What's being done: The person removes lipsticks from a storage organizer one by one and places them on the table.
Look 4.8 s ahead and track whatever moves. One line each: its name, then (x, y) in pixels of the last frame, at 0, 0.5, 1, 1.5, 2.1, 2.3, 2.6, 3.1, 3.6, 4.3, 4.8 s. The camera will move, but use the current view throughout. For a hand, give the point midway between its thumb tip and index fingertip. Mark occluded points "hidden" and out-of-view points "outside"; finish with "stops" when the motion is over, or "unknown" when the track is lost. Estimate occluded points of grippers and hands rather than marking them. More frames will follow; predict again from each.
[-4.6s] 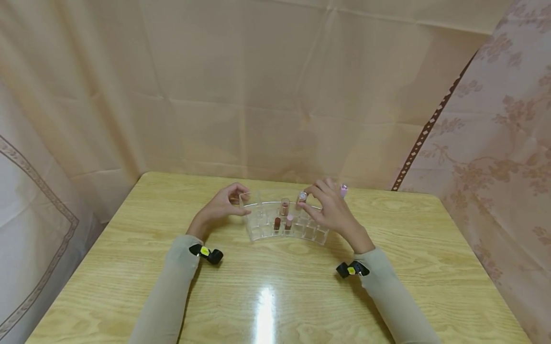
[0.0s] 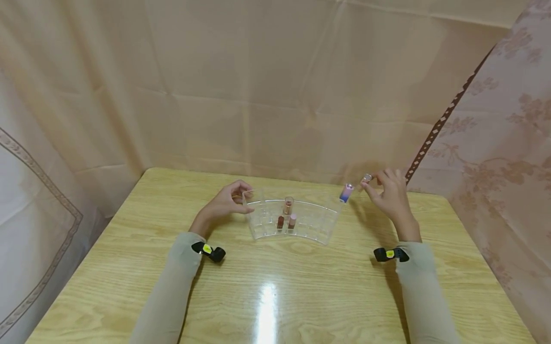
pinkish-brown lipstick with clear silver cap: (363, 183) (363, 184) (361, 186) (359, 188) (357, 189) (357, 190) stops
right hand: (367, 183) (366, 185) (366, 186) (363, 187) (361, 189) stops

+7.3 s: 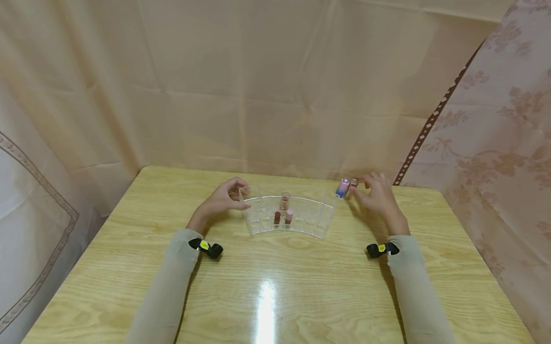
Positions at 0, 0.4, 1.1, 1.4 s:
right hand: (353, 185) (358, 178) (355, 172) (349, 172)

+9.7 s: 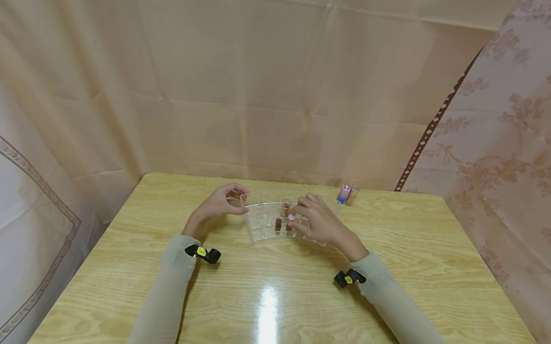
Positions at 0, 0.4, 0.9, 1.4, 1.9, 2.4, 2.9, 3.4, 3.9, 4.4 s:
red lip gloss with pink cap: (290, 223) (290, 222) (290, 222) (290, 221) (292, 220) (293, 220) (296, 217) (298, 214) (303, 212) (310, 207)
right hand: (290, 221) (291, 221) (291, 221) (291, 220) (292, 219) (294, 217) (296, 215) (299, 213) (304, 210) (310, 206)

